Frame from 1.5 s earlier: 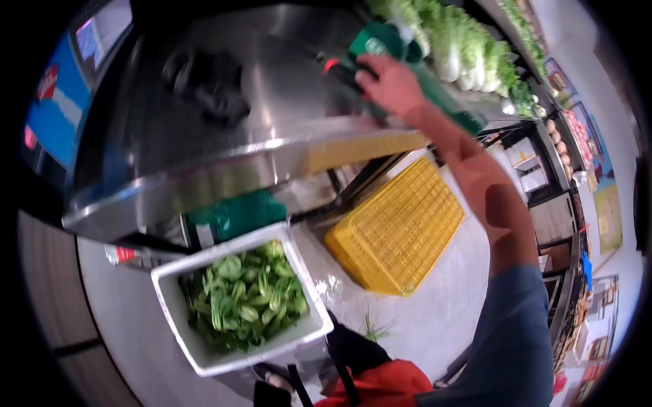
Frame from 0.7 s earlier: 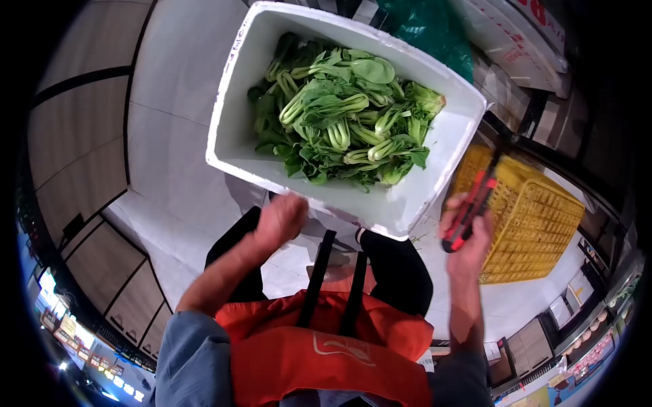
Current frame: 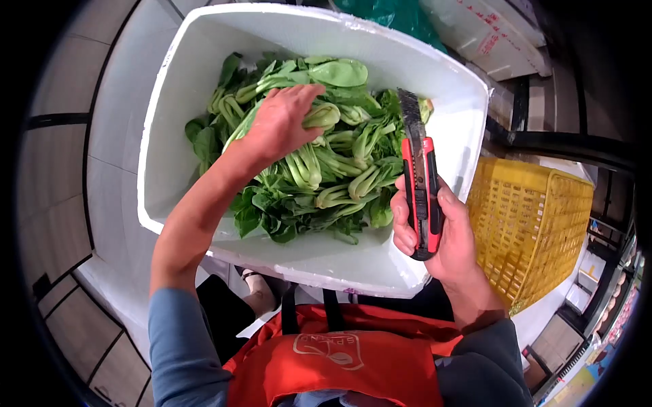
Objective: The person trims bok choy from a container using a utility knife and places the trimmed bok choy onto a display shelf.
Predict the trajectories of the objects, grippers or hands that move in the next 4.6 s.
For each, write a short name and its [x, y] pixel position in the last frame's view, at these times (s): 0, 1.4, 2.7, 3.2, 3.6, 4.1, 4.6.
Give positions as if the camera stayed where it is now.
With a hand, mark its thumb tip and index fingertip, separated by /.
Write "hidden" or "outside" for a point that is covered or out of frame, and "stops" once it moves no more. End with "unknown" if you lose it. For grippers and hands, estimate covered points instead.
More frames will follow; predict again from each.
red and black utility knife: [420, 178] [262, 374] [271, 318] [430, 264] [431, 249] [400, 267] [408, 272]
bunch of bok choy: [311, 116] [224, 367] [218, 372] [297, 198] [302, 180] [304, 195] [302, 187]
left hand: [315, 129]/[319, 94] [247, 380]/[232, 356] [250, 381]/[234, 364] [286, 201]/[302, 189] [295, 175]/[309, 169] [302, 187]/[321, 179] [285, 194]/[312, 176]
right hand: [446, 187]/[406, 181] [275, 388]/[266, 364] [282, 329]/[288, 316] [399, 272]/[397, 255] [416, 252]/[411, 245] [377, 277]/[378, 268] [386, 286]/[385, 275]

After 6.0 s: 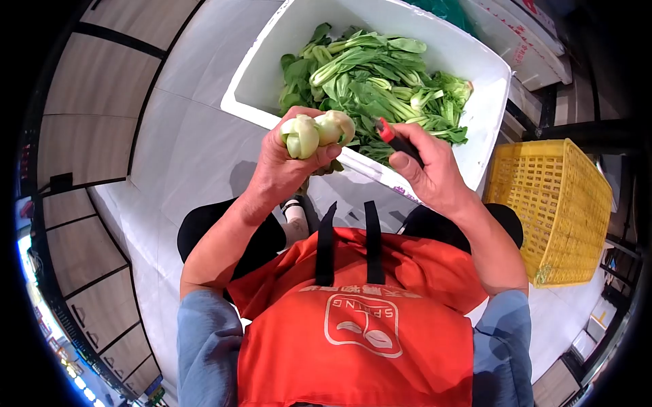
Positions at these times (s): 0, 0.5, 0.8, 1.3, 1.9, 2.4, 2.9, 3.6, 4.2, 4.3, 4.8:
red and black utility knife: [393, 137] [353, 140] [351, 144] [339, 167] [353, 137] [362, 144] [366, 161] [416, 102] [403, 126] [416, 105] [409, 102]
bunch of bok choy: [315, 140] [301, 142] [303, 150] [292, 176] [294, 174] [334, 169] [336, 173] [275, 146] [276, 139] [274, 136] [335, 141]
left hand: [340, 148]/[332, 123] [324, 144]/[309, 117] [324, 154]/[310, 129] [310, 182]/[300, 163] [313, 194]/[313, 156] [349, 181]/[340, 158] [349, 185]/[344, 169] [295, 130]/[289, 119] [296, 129]/[290, 117] [296, 125]/[291, 113] [360, 156]/[337, 100]
right hand: [390, 160]/[392, 136] [356, 159]/[366, 139] [353, 161]/[361, 146] [341, 181]/[347, 170] [341, 165]/[347, 158] [347, 177]/[354, 152] [350, 176]/[358, 161] [409, 115]/[415, 112] [418, 131]/[405, 117] [419, 117]/[415, 100] [377, 124]/[384, 98]

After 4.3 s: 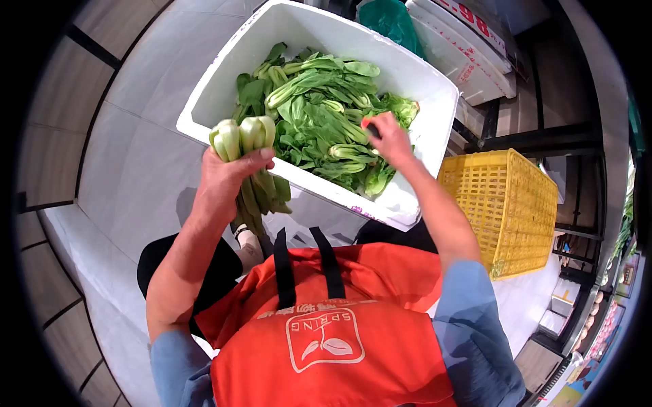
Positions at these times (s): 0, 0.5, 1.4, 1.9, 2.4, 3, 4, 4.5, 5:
red and black utility knife: [370, 128] [383, 133] [350, 158] [344, 153] [338, 156] [317, 188] [318, 177] [327, 176] [341, 155]
bunch of bok choy: [248, 163] [313, 170] [282, 161] [286, 164] [284, 171] [272, 199] [277, 192] [271, 196] [291, 188]
left hand: [271, 152]/[263, 139] [339, 184]/[314, 129] [312, 165]/[300, 137] [314, 165]/[302, 137] [309, 168]/[299, 142] [289, 201]/[279, 184] [291, 193]/[285, 180] [287, 196]/[282, 177] [311, 194]/[305, 164]
right hand: [373, 139]/[369, 123] [356, 154]/[358, 128] [345, 178]/[348, 148] [339, 168]/[345, 146] [334, 167]/[339, 159] [314, 195]/[326, 197] [316, 183]/[337, 194] [325, 175]/[351, 195] [323, 184]/[326, 162]

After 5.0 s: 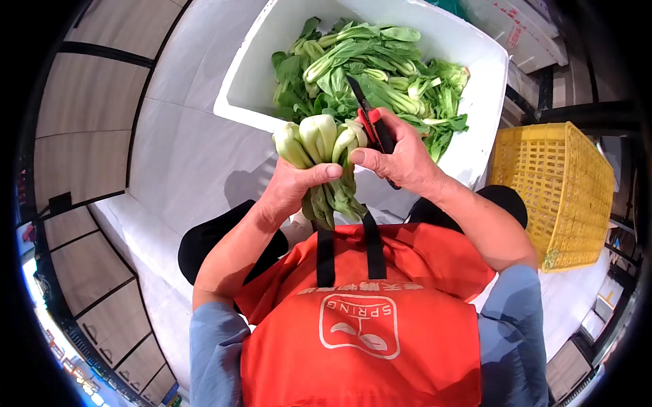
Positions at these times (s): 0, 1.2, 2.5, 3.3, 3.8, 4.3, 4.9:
red and black utility knife: [372, 124] [389, 135] hidden hidden hidden hidden hidden
bunch of bok choy: [322, 163] [304, 80] hidden hidden hidden hidden hidden
left hand: [342, 169]/[338, 136] [297, 74]/[326, 83] unknown
right hand: [351, 158]/[359, 133] [376, 150]/[377, 143] unknown

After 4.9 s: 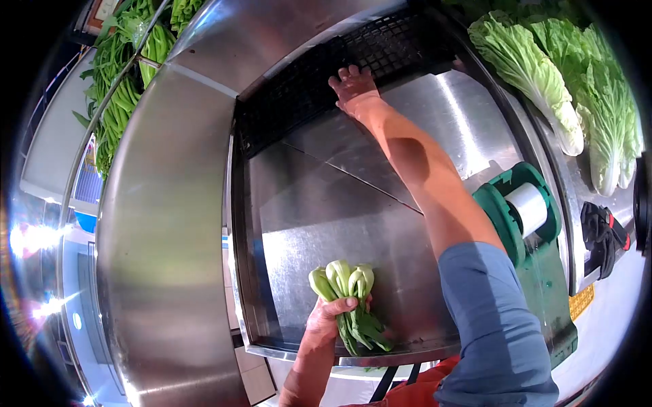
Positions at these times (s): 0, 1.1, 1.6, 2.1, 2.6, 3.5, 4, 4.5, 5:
bunch of bok choy: [348, 303] [347, 302] [347, 301] [345, 298] [347, 297] [346, 306] [345, 321] [343, 318] [335, 350]
black plastic grid rack: [341, 76] [338, 77] [337, 78] [333, 66] [333, 74] [340, 105] [368, 168] [370, 182] [345, 214]
left hand: [353, 300]/[357, 280] [353, 302]/[356, 280] [353, 302]/[356, 280] [352, 302]/[355, 279] [352, 299]/[355, 280] [354, 305]/[355, 278] [349, 318]/[348, 278] [334, 305]/[336, 281] [317, 333]/[328, 323]
right hand: [340, 102]/[335, 80] [331, 83]/[344, 65] [332, 75]/[346, 53] [333, 53]/[343, 45] [332, 59]/[339, 57] [344, 104]/[348, 91] [380, 181]/[387, 160] [389, 210]/[389, 193] [326, 315]/[318, 296]

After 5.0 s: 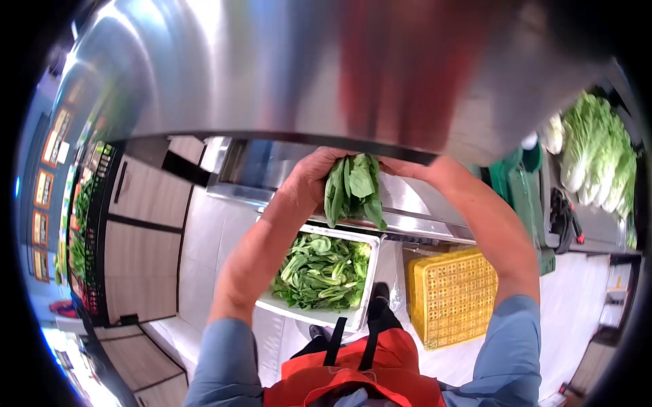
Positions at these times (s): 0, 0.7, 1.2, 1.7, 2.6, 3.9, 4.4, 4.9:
red and black utility knife: [576, 224] [576, 224] [576, 224] [576, 224] [576, 224] [465, 340] [348, 285] [341, 286]
bunch of bok choy: [354, 183] [268, 116] [270, 102] [286, 103] [276, 119] hidden hidden hidden
black plastic grid rack: [393, 84] [353, 95] [353, 95] [353, 95] [353, 95] hidden hidden hidden
left hand: [357, 143]/[364, 144] [248, 112]/[264, 153] [279, 136]/[259, 118] [282, 133]/[267, 114] [287, 281]/[286, 277] [315, 316]/[312, 316] [294, 271]/[290, 266] [292, 276]/[286, 272]
right hand: [357, 143]/[345, 132] [266, 121]/[277, 127] [276, 115]/[310, 110] [300, 121]/[320, 120] [364, 325]/[360, 321] [451, 347]/[460, 337] [350, 291]/[347, 289] [341, 294]/[343, 290]

